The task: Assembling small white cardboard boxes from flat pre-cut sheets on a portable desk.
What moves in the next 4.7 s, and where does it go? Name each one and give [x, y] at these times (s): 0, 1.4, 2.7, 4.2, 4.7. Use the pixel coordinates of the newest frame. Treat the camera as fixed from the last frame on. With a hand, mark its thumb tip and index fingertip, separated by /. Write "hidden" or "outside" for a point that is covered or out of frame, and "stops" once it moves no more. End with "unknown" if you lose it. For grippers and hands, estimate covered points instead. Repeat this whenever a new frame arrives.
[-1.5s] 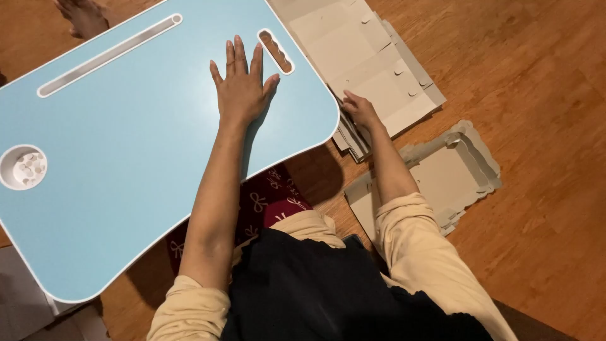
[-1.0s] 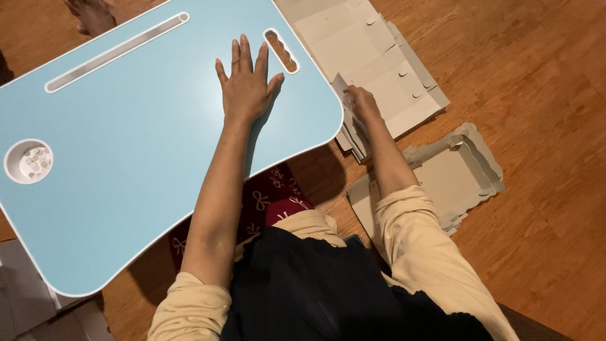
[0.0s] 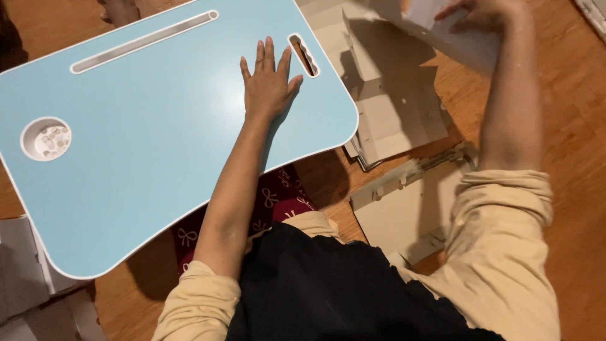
white and tan cardboard box blank: [412, 33] [157, 112] [160, 108] [167, 109] [165, 107]
left hand: [300, 76]/[287, 47] [217, 228]/[182, 172] [155, 188]/[149, 167] [216, 202]/[204, 169] [217, 203]/[206, 169]
right hand: [451, 28]/[436, 21] [221, 152]/[205, 131] [240, 141]/[224, 136] [254, 143]/[229, 130] [249, 192]/[226, 162]

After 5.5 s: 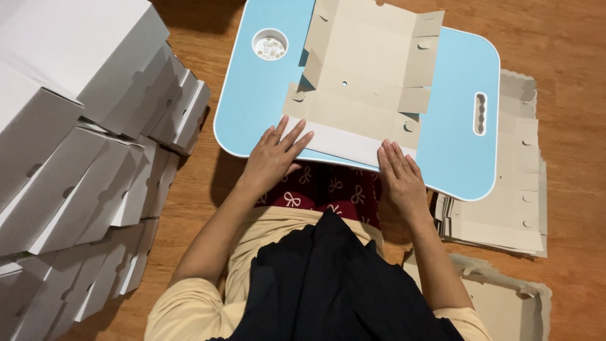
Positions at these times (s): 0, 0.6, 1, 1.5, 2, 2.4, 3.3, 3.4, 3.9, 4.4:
white and tan cardboard box blank: [363, 82] [358, 97] [359, 79] [355, 65] [348, 63] [348, 62] [355, 61] [355, 60] [351, 55] [355, 54]
left hand: [296, 168]/[312, 135] [295, 156]/[299, 150] [300, 118]/[305, 110] [298, 70]/[293, 86] [292, 72]/[276, 58] [349, 94]/[354, 71] [345, 83]/[345, 57] [346, 82]/[346, 57] [347, 80]/[348, 55] [349, 79]/[352, 55]
right hand: [385, 173]/[379, 150] [400, 172]/[395, 164] [416, 128]/[420, 119] [424, 64]/[424, 62] [406, 70]/[422, 82] [403, 74]/[418, 54] [365, 67]/[385, 48] [354, 70]/[365, 49] [349, 37]/[357, 18] [361, 12]/outside

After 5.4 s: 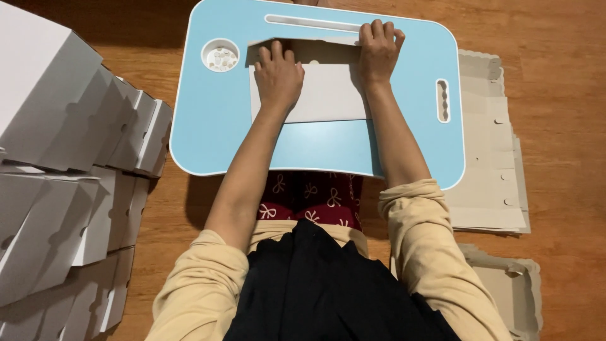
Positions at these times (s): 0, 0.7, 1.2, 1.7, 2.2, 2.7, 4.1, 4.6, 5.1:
left hand: [297, 63]/[287, 61] [318, 72]/[312, 55] [321, 68]/[310, 43] [302, 66]/[280, 41] [298, 66]/[296, 42] [298, 66]/[295, 43] [284, 60]/[275, 36] [266, 63]/[260, 39] [267, 63]/[261, 39]
right hand: [375, 36]/[367, 38] [320, 74]/[321, 53] [326, 69]/[328, 48] [357, 60]/[370, 43] [299, 63]/[301, 41] [346, 53]/[347, 33] [385, 58]/[391, 38] [386, 58]/[392, 39] [300, 65]/[306, 43]

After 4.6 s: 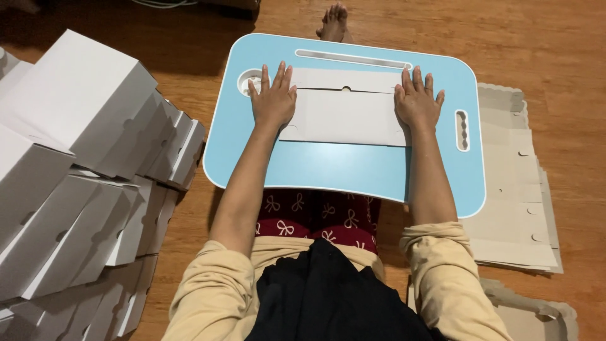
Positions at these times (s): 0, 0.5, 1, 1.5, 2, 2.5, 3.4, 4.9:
white and tan cardboard box blank: [346, 106] [346, 106] [344, 105] [349, 106] [349, 110] [358, 104] [359, 127] [348, 110]
left hand: [293, 86]/[288, 67] [294, 86]/[289, 66] [293, 85]/[288, 65] [358, 101]/[359, 81] [264, 89]/[259, 78] [290, 113]/[288, 98] [281, 154]/[287, 157] [303, 176]/[303, 154]
right hand: [400, 85]/[406, 69] [322, 89]/[329, 71] [370, 82]/[382, 67] [384, 83]/[396, 68] [427, 80]/[431, 70] [438, 99]/[441, 87] [424, 172]/[421, 173] [411, 182]/[423, 152]

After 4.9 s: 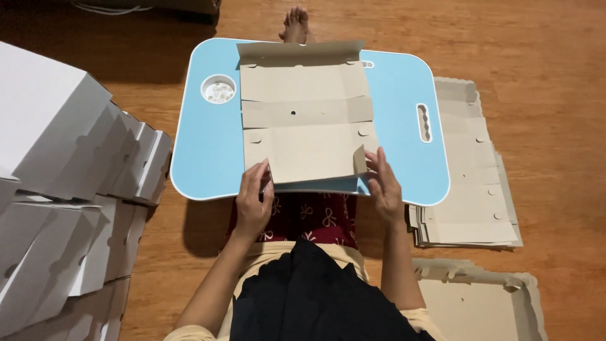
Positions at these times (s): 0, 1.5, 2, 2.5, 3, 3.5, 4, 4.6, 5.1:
white and tan cardboard box blank: [307, 114] [303, 111] [304, 114] [309, 115] [309, 117] [309, 113] [306, 111] [290, 113] [309, 111]
left hand: [269, 181]/[267, 160] [276, 173]/[263, 146] [329, 183]/[328, 165] [335, 179]/[329, 163] [327, 178]/[328, 166] [330, 179]/[333, 167] [331, 174]/[336, 163] [213, 151]/[213, 137] [275, 164]/[274, 150]
right hand: [372, 178]/[381, 148] [365, 159]/[373, 144] [356, 162]/[361, 146] [348, 166]/[357, 141] [336, 168]/[342, 148] [335, 168]/[342, 147] [342, 161]/[337, 163] [349, 156]/[347, 144] [291, 172]/[287, 162]

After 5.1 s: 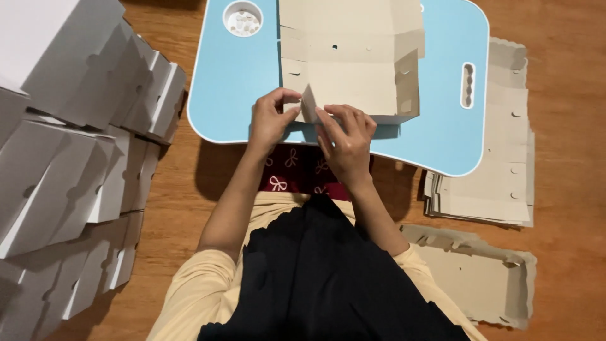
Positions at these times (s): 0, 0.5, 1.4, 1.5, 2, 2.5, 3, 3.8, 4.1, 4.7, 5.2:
white and tan cardboard box blank: [350, 51] [367, 51] [370, 51] [370, 50] [361, 50] [352, 45] [346, 47] [349, 43] [348, 44] [355, 40] [361, 50]
left hand: [299, 112]/[301, 96] [341, 115]/[346, 103] [356, 119]/[360, 106] [355, 119]/[360, 105] [350, 119]/[339, 87] [290, 85]/[277, 67] [278, 51]/[268, 42] [324, 63]/[311, 40] [320, 28]/[303, 11] [304, 41]/[315, 31] [317, 72]/[319, 71]
right hand: [319, 122]/[317, 110] [366, 119]/[373, 103] [368, 129]/[372, 106] [367, 129]/[369, 109] [356, 126]/[354, 111] [360, 107]/[365, 87] [428, 34]/[413, 40] [400, 46]/[402, 29] [401, 47]/[402, 29] [406, 48]/[408, 32] [415, 37]/[409, 32]

